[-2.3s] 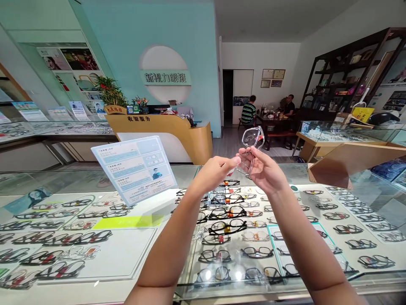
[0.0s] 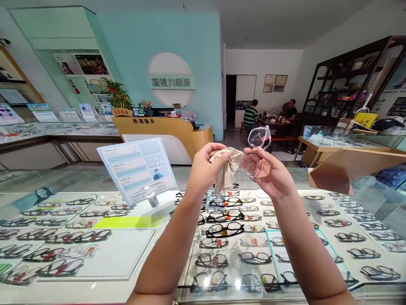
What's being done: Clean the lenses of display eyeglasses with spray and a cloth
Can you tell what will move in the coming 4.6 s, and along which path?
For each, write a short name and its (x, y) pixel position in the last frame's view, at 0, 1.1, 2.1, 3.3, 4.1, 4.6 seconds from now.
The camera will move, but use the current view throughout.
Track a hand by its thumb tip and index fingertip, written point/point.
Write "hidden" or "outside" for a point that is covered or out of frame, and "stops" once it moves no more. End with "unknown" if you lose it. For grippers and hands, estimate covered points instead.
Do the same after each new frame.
beige cleaning cloth: (226, 167) (231, 166) (242, 162) (245, 174) (248, 166) (241, 165)
left hand: (233, 152)/(226, 150) (230, 169)/(232, 153) (251, 168)/(241, 174) (258, 173)/(257, 165) (247, 157)/(240, 162) (248, 158)/(244, 160)
right hand: (258, 148)/(255, 152) (247, 155)/(249, 161) (250, 150)/(251, 154) (259, 147)/(254, 150) (253, 149)/(253, 151) (251, 150)/(251, 153)

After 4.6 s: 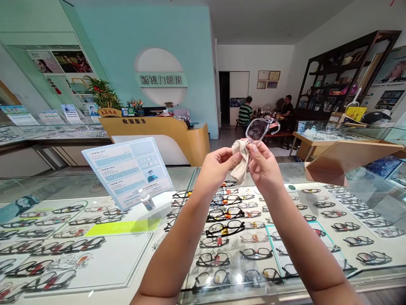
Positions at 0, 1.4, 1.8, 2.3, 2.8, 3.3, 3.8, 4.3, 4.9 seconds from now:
clear-framed eyeglasses: (254, 139) (251, 142) (257, 139) (246, 153) (246, 164) (247, 168) (242, 167) (250, 154) (246, 166)
beige cleaning cloth: (240, 161) (242, 162) (245, 162) (228, 151) (232, 157) (233, 156) (227, 154) (209, 155) (217, 174)
left hand: (247, 154)/(242, 156) (246, 151)/(250, 151) (249, 151)/(250, 152) (224, 140)/(230, 149) (246, 160)/(237, 150) (242, 159)/(239, 151) (226, 141)/(228, 154) (223, 158)/(220, 162) (244, 175)/(233, 141)
right hand: (250, 145)/(249, 148) (252, 147)/(252, 152) (257, 143)/(253, 148) (249, 154)/(249, 163) (243, 161)/(241, 168) (245, 159)/(246, 168) (237, 164)/(240, 170) (254, 151)/(253, 162) (250, 163)/(252, 178)

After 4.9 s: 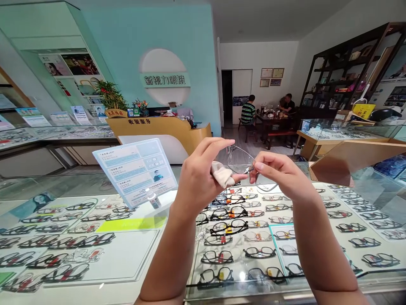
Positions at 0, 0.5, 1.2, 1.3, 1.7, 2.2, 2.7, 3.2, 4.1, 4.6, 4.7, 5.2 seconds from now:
clear-framed eyeglasses: (250, 167) (239, 144) (241, 142) (240, 142) (244, 141) (242, 144) (242, 142) (235, 143) (236, 143) (235, 140) (237, 140) (248, 145)
beige cleaning cloth: (222, 175) (202, 166) (203, 165) (202, 166) (206, 165) (205, 164) (206, 163) (206, 164) (203, 160) (208, 164) (208, 163) (216, 166)
left hand: (248, 176)/(238, 143) (232, 154)/(201, 132) (228, 153)/(208, 136) (227, 153)/(206, 134) (231, 154)/(213, 137) (228, 153)/(213, 138) (231, 153)/(213, 141) (230, 154)/(206, 138) (229, 152)/(208, 132) (234, 153)/(199, 129) (236, 154)/(198, 128) (242, 157)/(213, 131)
right hand: (254, 164)/(256, 179) (255, 163)/(271, 134) (261, 157)/(274, 135) (261, 156)/(274, 135) (263, 158)/(279, 131) (264, 161)/(275, 135) (265, 159)/(273, 136) (259, 158)/(262, 138) (256, 162)/(268, 133) (266, 151)/(270, 127) (272, 150)/(274, 127) (288, 139)/(282, 139)

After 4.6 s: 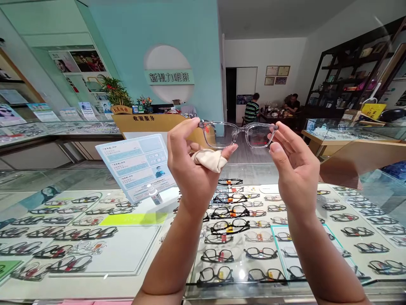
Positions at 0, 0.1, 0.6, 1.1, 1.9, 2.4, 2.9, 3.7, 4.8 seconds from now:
clear-framed eyeglasses: (239, 135) (242, 135) (253, 142) (250, 142) (246, 143) (253, 138) (246, 151) (234, 157) (196, 185)
beige cleaning cloth: (210, 160) (210, 160) (218, 163) (215, 164) (213, 166) (225, 172) (233, 180) (265, 292) (265, 297)
left hand: (238, 149)/(201, 122) (241, 150)/(201, 121) (246, 154)/(216, 125) (247, 151)/(215, 132) (250, 155)/(210, 127) (229, 135)/(231, 139) (245, 139)/(244, 162) outside (303, 301)/(289, 297)
right hand: (274, 148)/(278, 122) (280, 146)/(282, 122) (298, 135)/(291, 135) (293, 133)/(284, 143) (288, 134)/(279, 137) (272, 152)/(269, 140) (254, 162)/(250, 159) (230, 171)/(233, 169) (195, 182)/(197, 182)

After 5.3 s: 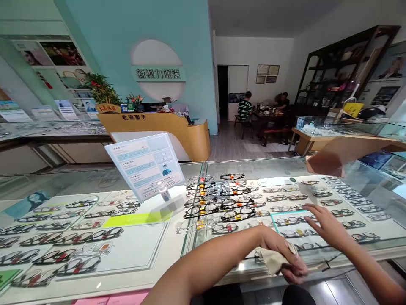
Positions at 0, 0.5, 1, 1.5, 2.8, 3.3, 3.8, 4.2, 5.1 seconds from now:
beige cleaning cloth: (275, 260) (289, 234) (300, 214) stops
black eyeglasses with yellow tag: (238, 214) (238, 214) (238, 214) (245, 213) outside outside (167, 276) (174, 259) (174, 273)
black eyeglasses with orange tag: (237, 202) (237, 202) (237, 202) (243, 202) outside (149, 292) (168, 267) (175, 249) (175, 253)
drawer with pink papers: (111, 299) (111, 299) (111, 299) (111, 299) (111, 299) outside outside stops
right hand: (303, 215)/(299, 207) (314, 217)/(309, 210) (315, 217)/(310, 210) (314, 218)/(310, 210) outside/(236, 296) outside (254, 242)/(254, 228) stops

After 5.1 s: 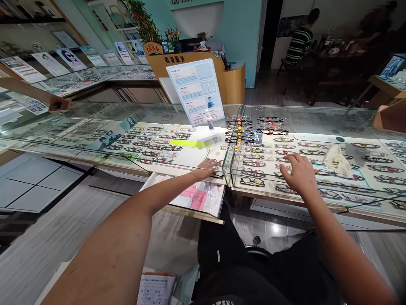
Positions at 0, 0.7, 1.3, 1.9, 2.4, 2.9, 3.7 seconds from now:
left hand: (214, 173)/(216, 172) (215, 164)/(215, 163) (215, 164)/(216, 164) (216, 175)/(215, 172) (215, 201)/(216, 199) (267, 143)/(266, 143) (268, 132)/(268, 134)
right hand: (282, 164)/(283, 159) (282, 164)/(283, 158) (282, 164)/(283, 159) (282, 164)/(283, 159) (284, 162)/(287, 157) (292, 148)/(309, 140) (292, 146)/(308, 139)

